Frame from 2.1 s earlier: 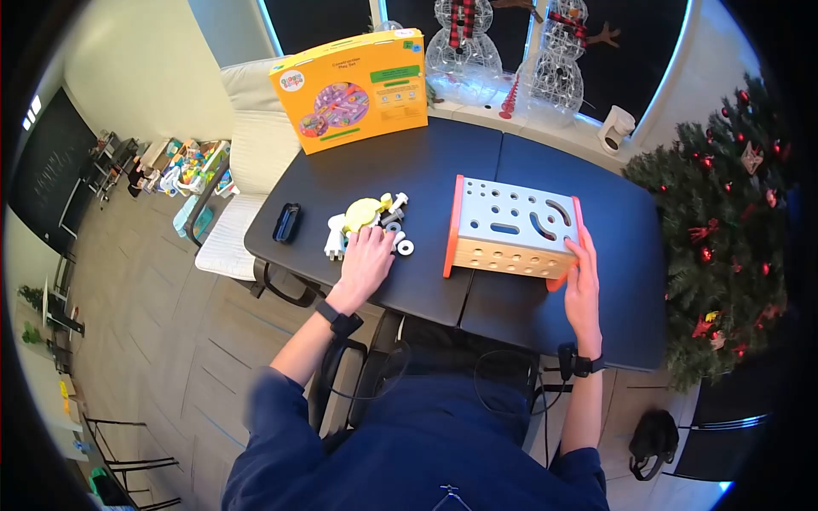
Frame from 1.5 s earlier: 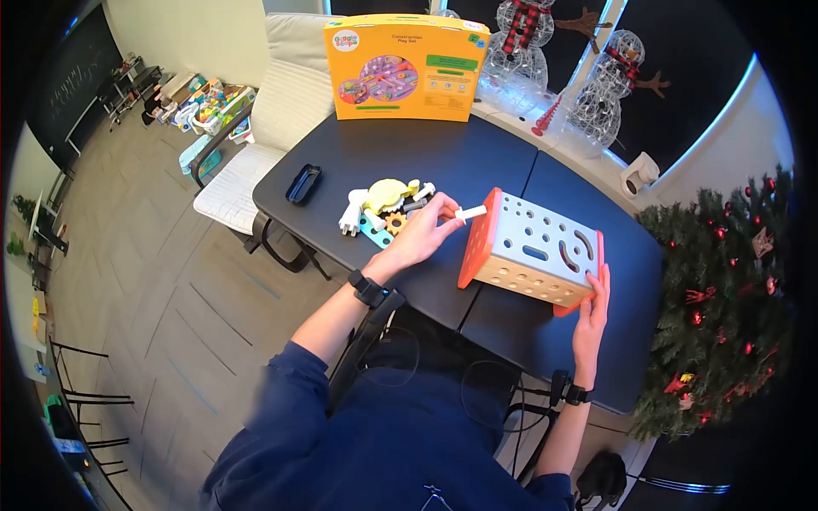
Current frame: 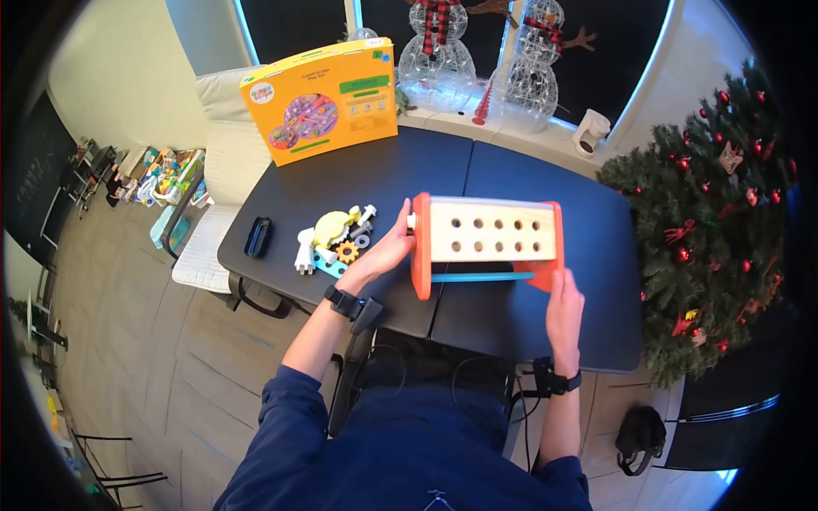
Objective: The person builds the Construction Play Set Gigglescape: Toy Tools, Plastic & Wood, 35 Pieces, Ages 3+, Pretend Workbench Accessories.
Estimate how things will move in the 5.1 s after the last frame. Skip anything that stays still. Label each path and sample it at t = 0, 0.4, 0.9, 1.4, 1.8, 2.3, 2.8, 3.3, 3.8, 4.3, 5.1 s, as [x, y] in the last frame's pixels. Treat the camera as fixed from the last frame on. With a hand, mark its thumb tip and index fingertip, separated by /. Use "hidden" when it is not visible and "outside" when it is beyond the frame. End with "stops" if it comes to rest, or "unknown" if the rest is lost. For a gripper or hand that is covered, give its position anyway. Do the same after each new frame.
wooden toy toolbox with orange ends: [489, 240] [488, 270] [482, 265] [480, 249] [478, 244] [483, 243] [483, 243] [483, 243] [479, 242] [478, 246] [476, 248]
white toy bolt: [412, 221] [416, 269] [420, 272] [420, 269] [421, 263] [423, 263] [424, 263] [425, 262] [425, 266] [429, 271] hidden
white toy nut: [375, 260] [375, 260] [375, 260] [378, 260] [392, 250] [453, 238] [454, 246] [445, 255] [436, 262] [432, 269] [433, 268]
left hand: [417, 238]/[404, 199] [412, 286]/[427, 265] [410, 285]/[417, 265] [382, 270]/[374, 251] [396, 255]/[387, 244] [451, 256]/[452, 226] [451, 261]/[455, 231] [417, 223]/[406, 210] [424, 243]/[417, 216] [424, 257]/[415, 224] [425, 261]/[415, 223]
right hand: [553, 273]/[554, 271] [554, 270]/[566, 244] [547, 247]/[553, 229] [539, 230]/[539, 222] [534, 218]/[535, 217] [477, 244]/[476, 241] [462, 243]/[448, 241] [446, 258]/[449, 253] [440, 266]/[441, 258] [437, 269]/[440, 269] [435, 272]/[438, 264]

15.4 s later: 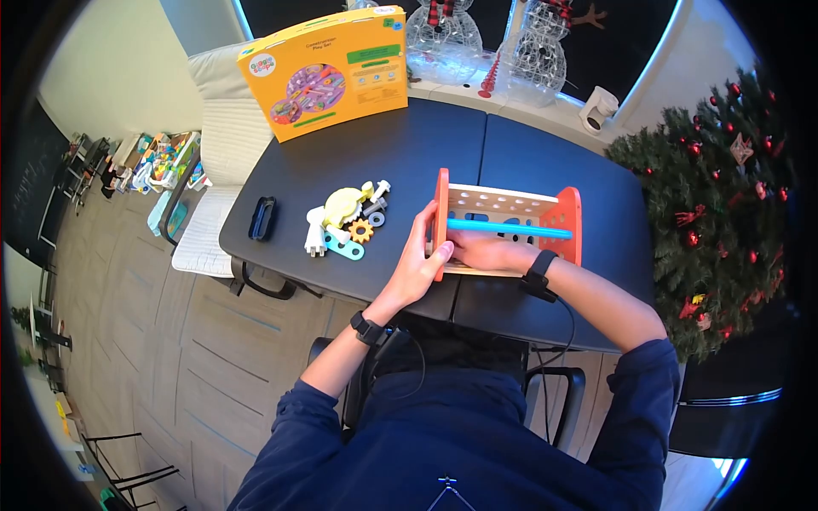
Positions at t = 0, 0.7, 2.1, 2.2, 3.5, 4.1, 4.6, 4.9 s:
wooden toy toolbox with orange ends: [506, 230] [506, 230] [517, 240] [524, 219] [501, 214] stops
white toy bolt: hidden hidden [454, 233] [452, 228] [433, 181] stops
orange toy gear: [360, 230] [360, 230] [360, 230] [360, 230] [360, 230] [360, 230] [374, 235] [423, 256]
white toy bolt: [337, 234] [337, 234] [337, 234] [337, 234] [337, 234] [360, 240] [385, 247] [402, 252]
left hand: [449, 245]/[436, 204] [448, 244]/[436, 204] [403, 217]/[431, 211] [406, 206]/[431, 191] [415, 261]/[421, 228] [362, 246]/[355, 231] [374, 245]/[368, 237] [418, 276]/[415, 264]
right hand: [438, 248]/[436, 246] [438, 249]/[435, 247] [606, 221]/[568, 219] [605, 226]/[575, 218] [545, 261]/[551, 246] [550, 282]/[554, 266] [540, 308]/[543, 299] [501, 307]/[498, 290]

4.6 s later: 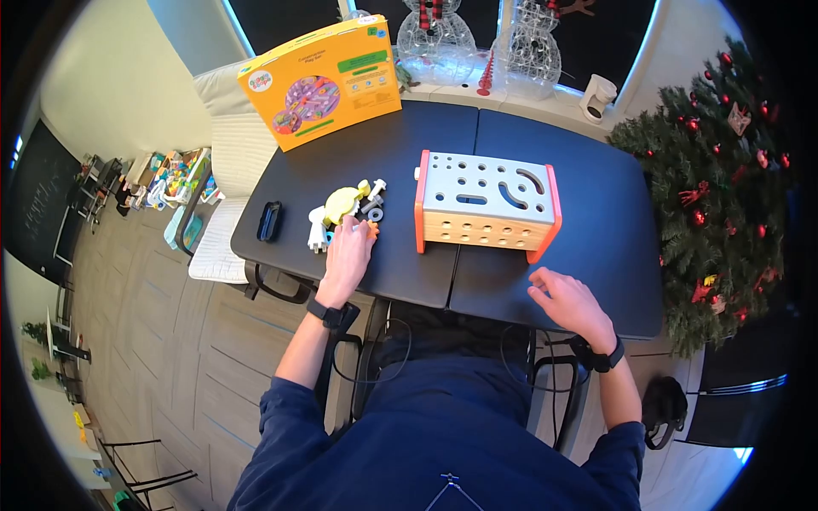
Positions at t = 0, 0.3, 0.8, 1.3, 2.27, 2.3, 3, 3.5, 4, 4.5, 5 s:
orange toy gear: [371, 230] [411, 243] [469, 262] [471, 258] [466, 245] [466, 245] [468, 238] [470, 234] [469, 231] stops
white toy bolt: [377, 238] [391, 241] [451, 248] [470, 262] [466, 240] [466, 240] [465, 243] [468, 237] stops
left hand: [371, 239]/[365, 232] [408, 263]/[404, 251] [463, 288]/[464, 276] [459, 267]/[463, 260] [459, 255]/[466, 198] [460, 255]/[466, 198] [463, 251]/[460, 197] [463, 243]/[461, 198] [464, 237]/[457, 199] [462, 237]/[457, 200] [454, 201]/[456, 180]
right hand: [533, 290]/[537, 281] [488, 288]/[486, 273] [472, 264]/[462, 253] [479, 256]/[467, 248] [469, 256]/[460, 237] [469, 256]/[460, 238] [469, 248]/[456, 234] [464, 246]/[457, 225] [465, 245]/[457, 222] [464, 245]/[458, 222] [478, 257]/[488, 223]

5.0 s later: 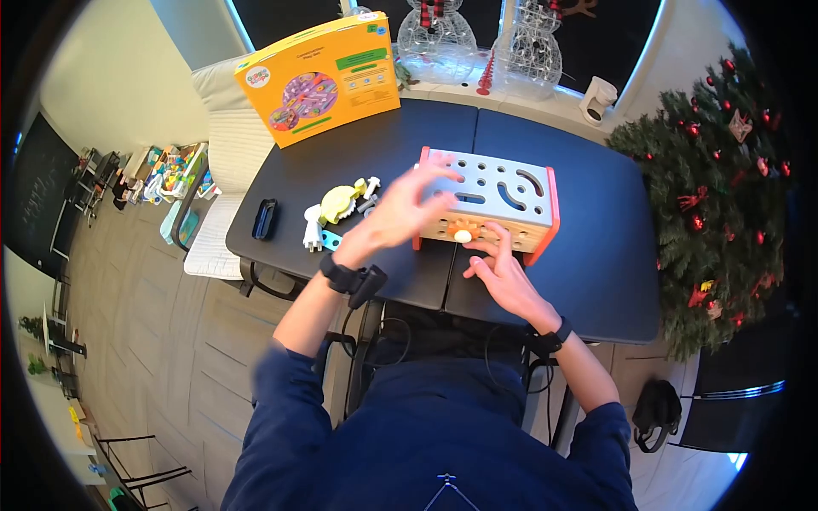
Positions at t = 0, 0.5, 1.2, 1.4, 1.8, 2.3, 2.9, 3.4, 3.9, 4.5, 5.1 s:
wooden toy toolbox with orange ends: [487, 201] [487, 201] [487, 201] [487, 201] [487, 201] [487, 200] [466, 219] [459, 233] [471, 245] stops
white toy bolt: [418, 170] [418, 170] [418, 170] [418, 170] [418, 170] [418, 170] [430, 137] [440, 175] [451, 194] [458, 211] [456, 211]
white toy nut: hidden hidden hidden hidden hidden hidden hidden [438, 172] [451, 190] [457, 207] [455, 208]
orange toy gear: [463, 230] [463, 230] [463, 230] [463, 230] [463, 230] [463, 230] [477, 203] [507, 205] [515, 230] [516, 251] [514, 245]
white toy bolt: [463, 235] [463, 235] [463, 235] [463, 235] [463, 235] [463, 235] [481, 206] [508, 205] [508, 229] [501, 248] [498, 245]
gray toy bolt: [367, 204] [413, 217] [507, 246] [505, 251] [505, 245] [505, 234] [512, 239] [501, 254] [495, 267] [490, 284] [488, 279]
left hand: [451, 203]/[454, 181] [379, 202]/[374, 192] [491, 271]/[495, 259] [504, 283]/[507, 267] [473, 293]/[483, 276] [457, 286]/[466, 275] [451, 265]/[445, 236] [433, 238]/[443, 228] [437, 247]/[443, 228] [423, 230]/[418, 225] [382, 227]/[373, 213]
right hand: [475, 259]/[485, 225] [493, 262]/[484, 246] [504, 276]/[504, 246] [511, 271]/[512, 252] [510, 262]/[515, 246] [503, 237]/[521, 208] [509, 242]/[526, 234] [519, 244]/[497, 253] [503, 265]/[508, 255] [497, 291]/[498, 269] [500, 278]/[496, 265]

